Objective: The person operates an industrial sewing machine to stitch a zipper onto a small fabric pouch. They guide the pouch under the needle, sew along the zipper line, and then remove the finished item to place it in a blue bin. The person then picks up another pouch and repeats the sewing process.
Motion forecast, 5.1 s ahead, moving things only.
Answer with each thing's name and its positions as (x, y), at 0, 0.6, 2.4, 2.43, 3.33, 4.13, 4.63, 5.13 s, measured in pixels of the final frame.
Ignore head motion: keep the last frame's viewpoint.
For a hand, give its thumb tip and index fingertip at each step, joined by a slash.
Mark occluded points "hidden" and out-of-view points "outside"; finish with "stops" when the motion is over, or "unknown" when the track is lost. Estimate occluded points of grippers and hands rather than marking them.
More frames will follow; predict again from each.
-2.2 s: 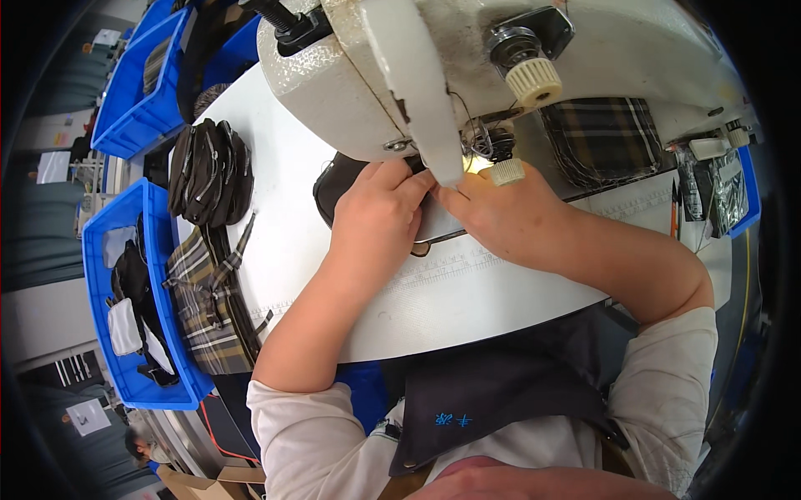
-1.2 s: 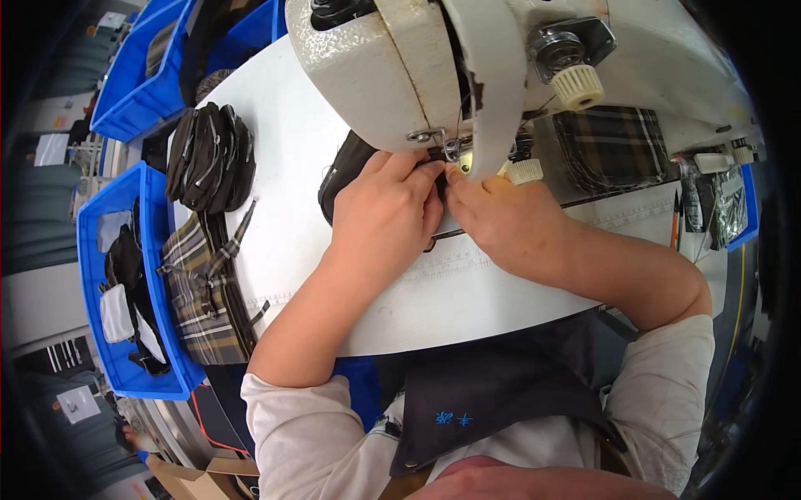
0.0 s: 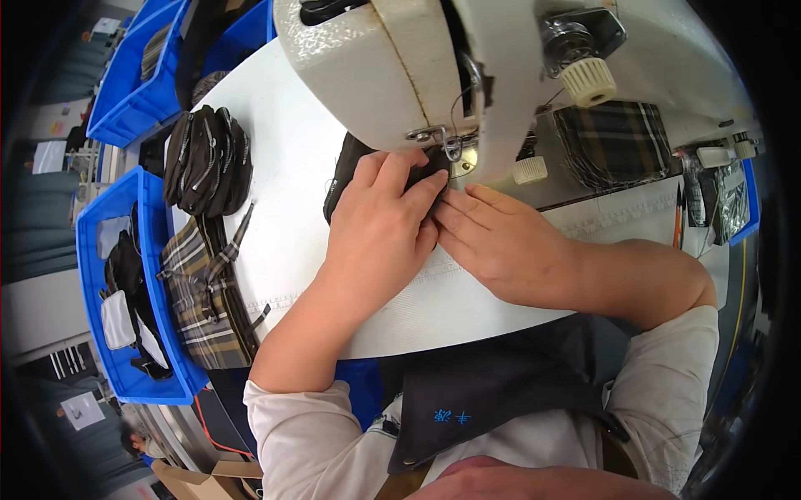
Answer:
dark fabric zipper pouch: (382, 179) (403, 192) (403, 191) (405, 191) (402, 190) (400, 180) (407, 201) (406, 194)
left hand: (424, 212)/(438, 174) (409, 187)/(422, 169) (432, 226)/(443, 191) (430, 225)/(441, 193) (434, 235)/(456, 196) (426, 189)/(428, 162) (407, 217)/(421, 207) (422, 197)/(435, 177)
right hand: (464, 251)/(451, 229) (448, 248)/(439, 233) (476, 246)/(475, 237) (474, 247)/(473, 237) (487, 265)/(469, 226) (487, 233)/(469, 198) (478, 248)/(466, 220) (474, 254)/(463, 231)

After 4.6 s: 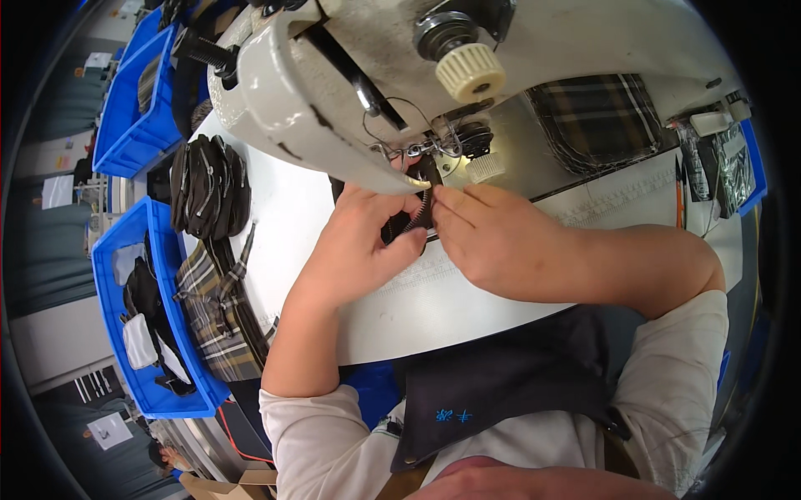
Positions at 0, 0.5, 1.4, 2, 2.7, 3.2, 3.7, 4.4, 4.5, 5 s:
dark fabric zipper pouch: (396, 207) (393, 200) (378, 184) (372, 174) (356, 167) (356, 167) (354, 165) (347, 167) stops
left hand: (397, 223)/(409, 212) (410, 202)/(418, 181) (426, 210)/(433, 193) (417, 195)/(428, 178) (416, 185)/(424, 167) stops
right hand: (471, 246)/(456, 220) (468, 253)/(454, 231) (465, 252)/(456, 234) (465, 240)/(443, 213) (468, 229)/(444, 206) (459, 226)/(447, 207) stops

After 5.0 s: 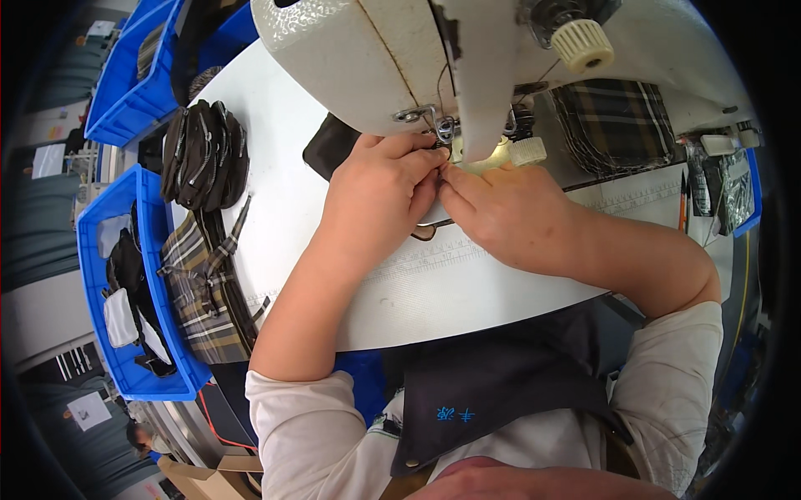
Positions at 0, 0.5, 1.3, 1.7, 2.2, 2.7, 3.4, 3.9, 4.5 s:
dark fabric zipper pouch: (358, 147) (354, 153) (378, 178) (384, 184) (379, 176) (387, 179) (378, 174) (382, 177) (378, 168)
left hand: (428, 173)/(438, 150) (429, 162)/(437, 144) (407, 210)/(417, 170) (401, 198)/(410, 169) (423, 173)/(422, 165) (426, 198)/(435, 183) (435, 191)/(446, 177) stops
right hand: (471, 210)/(460, 190) (475, 202)/(461, 181) (457, 233)/(448, 221) (452, 232)/(450, 224) (466, 243)/(458, 226) (483, 243)/(484, 232) (482, 235)/(483, 221) (483, 260)/(482, 242) (484, 243)/(480, 224)

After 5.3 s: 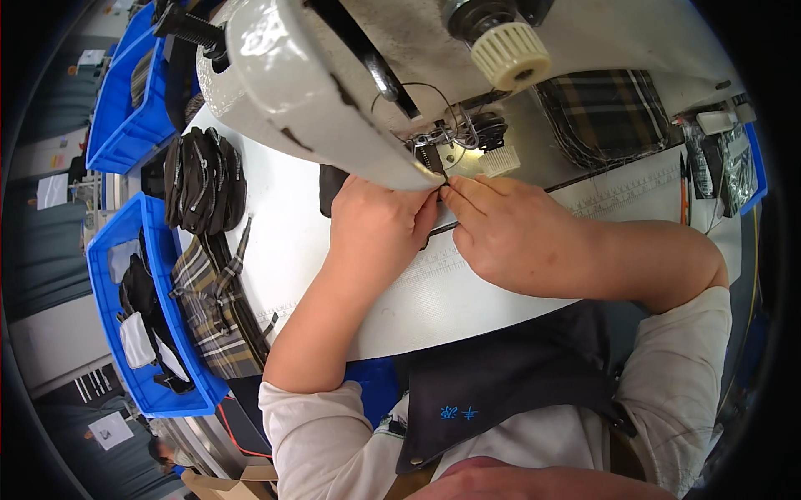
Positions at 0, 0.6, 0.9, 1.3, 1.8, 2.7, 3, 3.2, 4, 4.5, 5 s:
left hand: (426, 193)/(430, 182) (432, 186)/(431, 175) (424, 191)/(423, 182) (428, 195)/(429, 190) (426, 189)/(426, 184) (429, 188)/(435, 173) (427, 180)/(429, 167) (412, 185)/(416, 163) (361, 185)/(374, 165) (379, 198)/(370, 170) (401, 189)/(409, 163)
right hand: (486, 244)/(475, 222) (480, 231)/(481, 221) (476, 230)/(472, 216) (479, 228)/(475, 216) (474, 221)/(474, 213) (473, 228)/(466, 213) (473, 211)/(456, 194) (462, 224)/(451, 207) (431, 240)/(430, 226) (437, 238)/(436, 225) (451, 230)/(445, 213)

